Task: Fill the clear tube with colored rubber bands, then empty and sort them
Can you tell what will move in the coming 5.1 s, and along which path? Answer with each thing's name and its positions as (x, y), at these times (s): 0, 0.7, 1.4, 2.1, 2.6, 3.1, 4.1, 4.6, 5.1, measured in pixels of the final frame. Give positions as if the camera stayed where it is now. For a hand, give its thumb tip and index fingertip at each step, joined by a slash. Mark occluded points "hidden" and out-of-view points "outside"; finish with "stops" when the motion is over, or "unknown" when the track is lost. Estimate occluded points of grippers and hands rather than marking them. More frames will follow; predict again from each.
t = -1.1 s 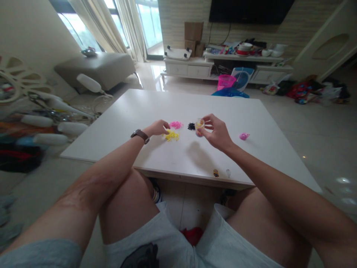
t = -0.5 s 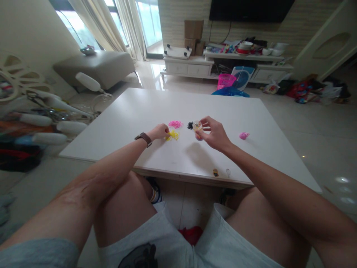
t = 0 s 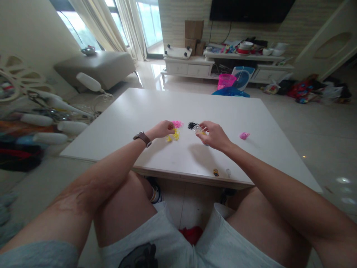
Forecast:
clear plastic tube: (200, 132) (198, 136) (198, 139) (199, 140) (200, 144) (199, 144) (196, 141) (191, 136) (197, 141)
bunch of yellow rubber bands: (173, 131) (186, 132) (190, 136) (192, 136) (193, 137) (193, 138) (193, 138) hidden hidden
left hand: (174, 132)/(173, 132) (187, 134)/(185, 134) (190, 138)/(190, 138) (191, 136)/(192, 136) (192, 134)/(191, 133) (192, 132)/(191, 131) (193, 125)/(191, 130) (190, 125)/(191, 126) (200, 142)/(196, 145)
right hand: (197, 134)/(198, 129) (194, 140)/(194, 135) (192, 141)/(192, 137) (192, 140)/(193, 136) (192, 139)/(192, 135) (189, 138)/(193, 135) (192, 136)/(193, 132) (192, 132)/(198, 129) (191, 140)/(193, 134)

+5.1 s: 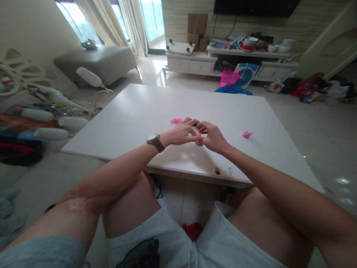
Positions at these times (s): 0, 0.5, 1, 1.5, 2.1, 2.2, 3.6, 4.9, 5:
clear plastic tube: (199, 139) (199, 142) (199, 144) (199, 148) (200, 146) (200, 148) (202, 143) stops
left hand: (203, 140)/(199, 143) (199, 128)/(196, 135) (201, 134)/(195, 140) (203, 138)/(197, 141) (200, 135)/(198, 136) (202, 141)/(200, 141) (167, 132)/(167, 131) (170, 136)/(170, 137) (171, 134)/(172, 135)

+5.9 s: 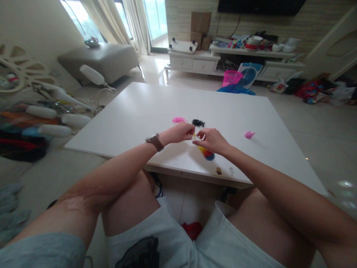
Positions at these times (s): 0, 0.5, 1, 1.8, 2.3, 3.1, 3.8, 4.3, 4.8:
clear plastic tube: (205, 150) (204, 148) (203, 146) (199, 137) (199, 137) (202, 140) (203, 138) (202, 138) (204, 141)
bunch of yellow rubber bands: (179, 132) (179, 132) (179, 132) (179, 132) (179, 132) (179, 131) (192, 133) (195, 135) (197, 135)
left hand: (190, 136)/(192, 137) (194, 135)/(194, 135) (195, 127)/(195, 127) (170, 136)/(170, 137) (176, 135)/(182, 130) (179, 132)/(180, 132) (191, 135)/(190, 136) (194, 137)/(193, 136) (196, 136)/(196, 135)
right hand: (193, 142)/(197, 140) (194, 140)/(197, 138) (194, 138)/(197, 135) (197, 135)/(201, 131) (197, 135)/(201, 131) (198, 136)/(201, 132) (198, 138)/(197, 134) stops

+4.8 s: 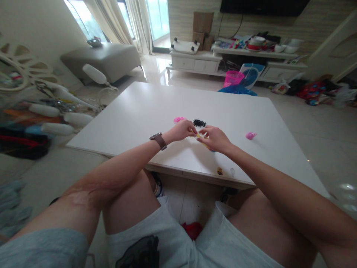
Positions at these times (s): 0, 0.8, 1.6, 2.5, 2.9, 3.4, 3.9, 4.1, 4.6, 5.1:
few yellow rubber bands: (181, 136) (181, 136) (181, 136) (181, 136) (181, 136) (181, 136) (183, 136) (188, 133) (197, 137) (200, 135)
left hand: (197, 136)/(197, 135) (198, 133)/(197, 131) (200, 129)/(199, 129) (201, 141)/(197, 143) (197, 122)/(196, 128) (180, 138)/(178, 135) (180, 136)/(180, 139) (185, 134)/(185, 135) (195, 138)/(195, 139) (198, 134)/(199, 135)

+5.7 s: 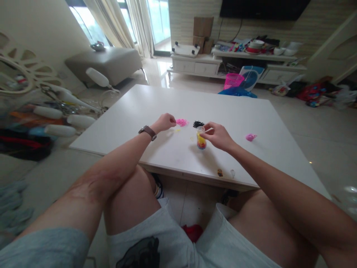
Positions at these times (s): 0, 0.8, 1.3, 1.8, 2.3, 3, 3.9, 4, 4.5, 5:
clear plastic tube: (201, 139) (201, 139) (200, 139) (200, 139) (206, 140) (208, 142) (206, 144) (206, 147) (205, 145) (203, 144)
few yellow rubber bands: (178, 130) (178, 130) (187, 134) (192, 138) (195, 127) (202, 133) hidden hidden hidden hidden
left hand: (175, 125)/(175, 124) (174, 129)/(176, 130) (185, 133)/(186, 132) (189, 138)/(191, 138) (193, 130)/(194, 130) (201, 134)/(200, 135) (204, 139)/(203, 142) (205, 141)/(206, 144) (204, 134)/(200, 139) (202, 128)/(199, 136)

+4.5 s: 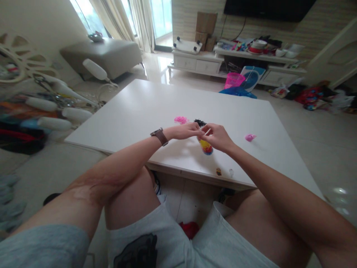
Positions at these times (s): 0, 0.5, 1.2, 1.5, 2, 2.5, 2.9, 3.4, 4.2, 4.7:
clear plastic tube: (206, 144) (204, 144) (195, 124) (180, 119) (180, 123) (185, 125) (193, 129) (192, 131) stops
left hand: (205, 133)/(200, 138) (203, 127)/(200, 135) (200, 127)/(198, 122) (184, 121)/(181, 117) (182, 127)/(182, 121) (187, 130)/(190, 124) (195, 134)/(197, 129) (195, 136)/(199, 131) (198, 137)/(200, 133) (197, 138)/(199, 134)
right hand: (199, 136)/(201, 134) (197, 134)/(201, 133) (206, 124)/(211, 116) (210, 131)/(210, 129) (201, 127)/(200, 125) (207, 122)/(205, 121) (207, 126)/(204, 124) (204, 129)/(200, 129) (205, 127)/(201, 128) (205, 128)/(204, 126)

